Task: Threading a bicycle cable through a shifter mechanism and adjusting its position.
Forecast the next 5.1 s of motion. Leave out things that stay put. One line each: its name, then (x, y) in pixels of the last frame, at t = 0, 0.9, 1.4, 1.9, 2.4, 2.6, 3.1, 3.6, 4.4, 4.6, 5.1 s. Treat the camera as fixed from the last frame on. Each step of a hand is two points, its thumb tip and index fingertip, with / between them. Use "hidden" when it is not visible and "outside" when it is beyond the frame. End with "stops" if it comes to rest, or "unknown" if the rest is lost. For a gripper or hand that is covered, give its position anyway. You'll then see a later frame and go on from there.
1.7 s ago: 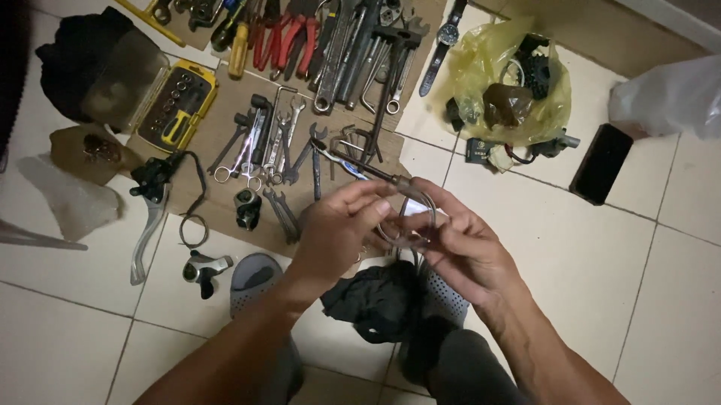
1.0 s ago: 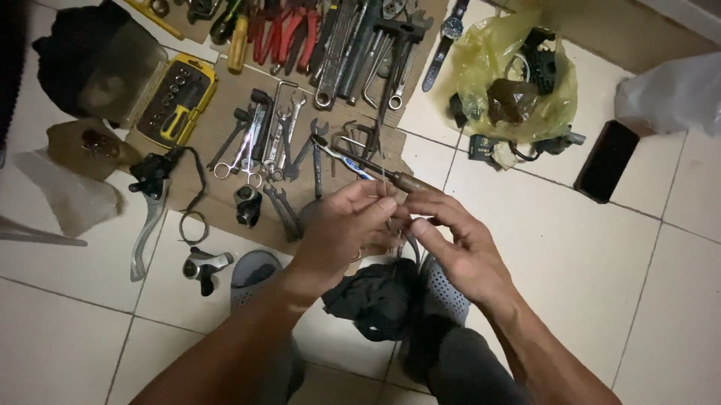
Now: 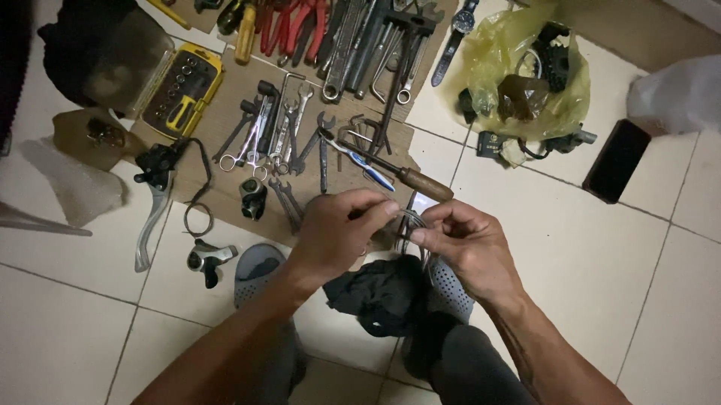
thin steel bicycle cable: (415, 228) (398, 225) (405, 234) (406, 230) (403, 248) (400, 250) (400, 255) (398, 254) (425, 237) (435, 216) (430, 230)
left hand: (396, 200)/(396, 199) (387, 192)/(388, 187) (406, 217)/(409, 204) (395, 212)/(400, 203) (397, 216)/(401, 211) (397, 221)/(402, 215) (400, 220)/(405, 214) (391, 216)/(393, 210) (390, 211)/(387, 189) (382, 243)/(389, 229) (423, 232)/(420, 235)
right hand: (411, 236)/(417, 224) (426, 242)/(425, 213) (413, 236)/(418, 220) (423, 222)/(417, 218) (426, 225)/(428, 228) (428, 226)/(438, 202) (438, 208)/(434, 207) (422, 225)/(413, 213) (444, 214)/(438, 202) (473, 195)/(466, 187) (441, 211)/(429, 198)

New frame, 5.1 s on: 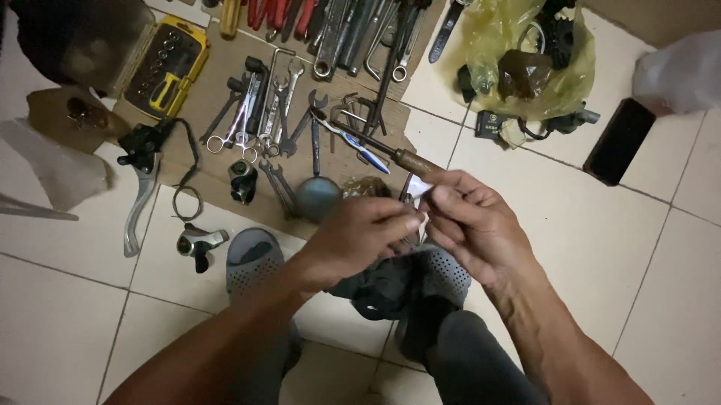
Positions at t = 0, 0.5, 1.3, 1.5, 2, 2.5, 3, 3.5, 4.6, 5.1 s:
thin steel bicycle cable: (424, 214) (410, 184) (403, 193) (413, 205) (402, 221) (406, 228) (399, 246) (413, 213) (457, 143) (473, 189)
left hand: (416, 215)/(413, 219) (391, 187)/(380, 187) (376, 200)/(377, 226) (384, 200)/(385, 219) (392, 209)/(389, 197) (393, 222)/(396, 215) (377, 213)/(374, 195) (329, 179)/(341, 160) (366, 188)/(387, 196) (411, 227)/(421, 218)
right hand: (436, 193)/(423, 180) (416, 222)/(418, 193) (508, 208)/(497, 194) (461, 248)/(445, 239) (426, 224)/(428, 213) (456, 188)/(448, 178) (441, 270)/(435, 272) (506, 265)/(504, 264) (553, 236)/(544, 221) (478, 213)/(550, 137)

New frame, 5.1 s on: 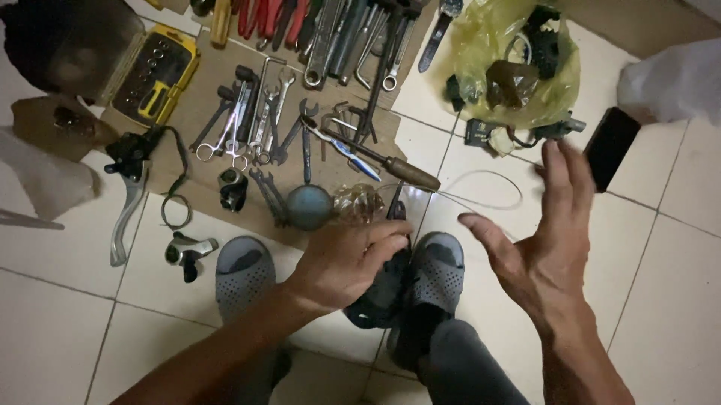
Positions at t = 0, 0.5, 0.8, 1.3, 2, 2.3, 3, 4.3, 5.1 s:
thin steel bicycle cable: (462, 197) (437, 225) (429, 246) (425, 237) (427, 223) (430, 244) (443, 294) (447, 298) (453, 291)
left hand: (401, 235)/(411, 226) (408, 268)/(407, 213) (403, 231)/(419, 212) (368, 200)/(383, 199) (364, 220)/(367, 217) (397, 222)/(412, 220) (408, 336)/(407, 258) (356, 272)/(353, 269) (321, 258)/(321, 251)
right hand: (466, 221)/(535, 146) (463, 219)/(454, 206) (452, 232)/(441, 216) (454, 238)/(445, 235) (455, 240)/(445, 213) (454, 237)/(450, 215) (487, 302)/(462, 274) (448, 308)/(500, 246) (558, 304)/(541, 258)

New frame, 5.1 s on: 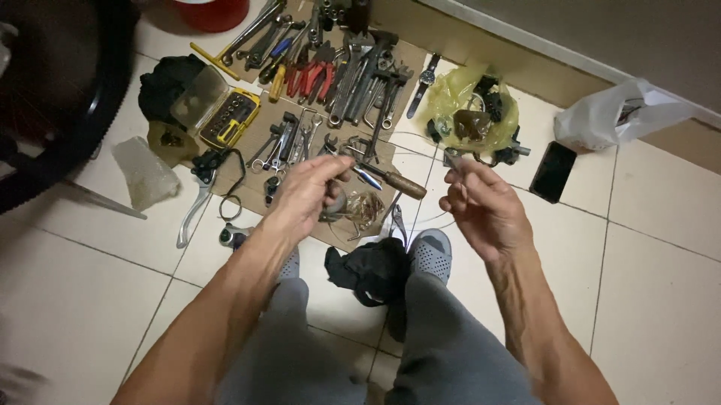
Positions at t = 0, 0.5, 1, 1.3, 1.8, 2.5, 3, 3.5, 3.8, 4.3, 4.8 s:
thin steel bicycle cable: (417, 180) (412, 180) (410, 206) (418, 212) (432, 207) (415, 200) (417, 203) (409, 196) (440, 206) (441, 196) (446, 288)
left hand: (348, 160)/(347, 165) (355, 157)/(356, 162) (391, 167)/(395, 170) (385, 169)/(397, 148) (358, 148)/(358, 119) (353, 167)/(345, 162) (360, 192)/(345, 177) (350, 176)/(351, 186) (360, 157)/(371, 172) (406, 179)/(413, 188) (367, 140)/(378, 145)
right hand: (468, 178)/(461, 161) (453, 174)/(465, 153) (403, 184)/(402, 170) (417, 180)/(413, 171) (448, 163)/(443, 156) (446, 157)/(443, 153) (438, 162)/(437, 155) (417, 195)/(432, 155) (472, 171)/(473, 154) (511, 156)/(507, 134) (476, 185)/(468, 177)

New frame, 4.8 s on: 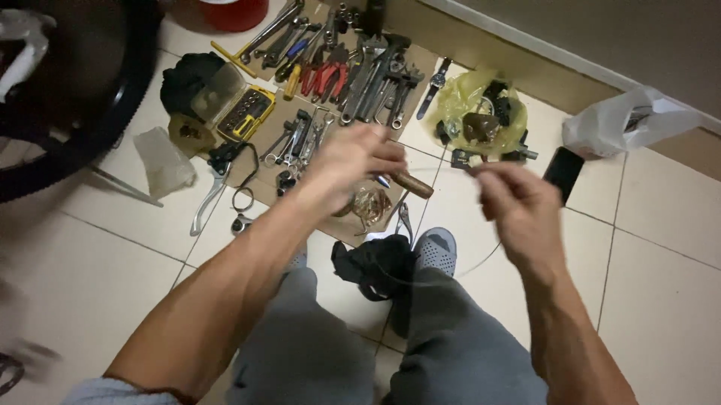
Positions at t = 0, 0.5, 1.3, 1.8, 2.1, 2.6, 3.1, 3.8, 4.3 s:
thin steel bicycle cable: (451, 276) (492, 277) (434, 291) (502, 273) (468, 221) (410, 253) (407, 244) (382, 187) (382, 174)
left hand: (380, 132)/(390, 138) (280, 128)/(286, 119) (313, 175)/(324, 176) (338, 147)/(349, 154) (315, 138)/(324, 140) (411, 218)/(426, 208) (403, 231)/(422, 220) (285, 209)/(269, 198) (283, 182)/(282, 187)
right hand: (483, 178)/(475, 170) (568, 245)/(565, 241) (558, 245)/(549, 238) (540, 207)/(532, 205) (532, 233)/(520, 226) (406, 188)/(413, 170) (387, 161)/(383, 145) (379, 188)/(375, 186) (389, 180)/(384, 183)

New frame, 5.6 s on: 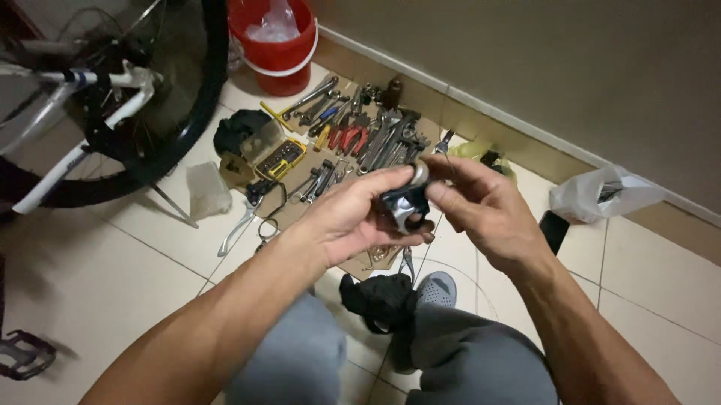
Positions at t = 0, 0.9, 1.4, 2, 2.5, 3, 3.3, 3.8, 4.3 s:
thin steel bicycle cable: (473, 253) (490, 278) (493, 282) (497, 282) (493, 283) (484, 279) (461, 259) (427, 225) (442, 229)
black and silver gear shifter: (407, 200) (425, 172) (442, 183) (450, 193) (430, 186) (420, 190) (421, 184) (421, 157) (413, 157)
left hand: (412, 164)/(419, 175) (420, 153)/(423, 162) (432, 160)/(426, 173) (439, 159)/(439, 180) (416, 152)/(426, 173) (409, 144)/(419, 161) (401, 153)/(407, 167) (401, 156)/(403, 163) (402, 162)/(407, 165)
right hand: (434, 189)/(429, 157) (504, 198)/(488, 176) (466, 189)/(460, 175) (474, 181)/(464, 179) (444, 197)/(444, 189) (470, 195)/(453, 182) (450, 223)/(433, 219) (435, 231)/(423, 225) (444, 224)/(436, 220)

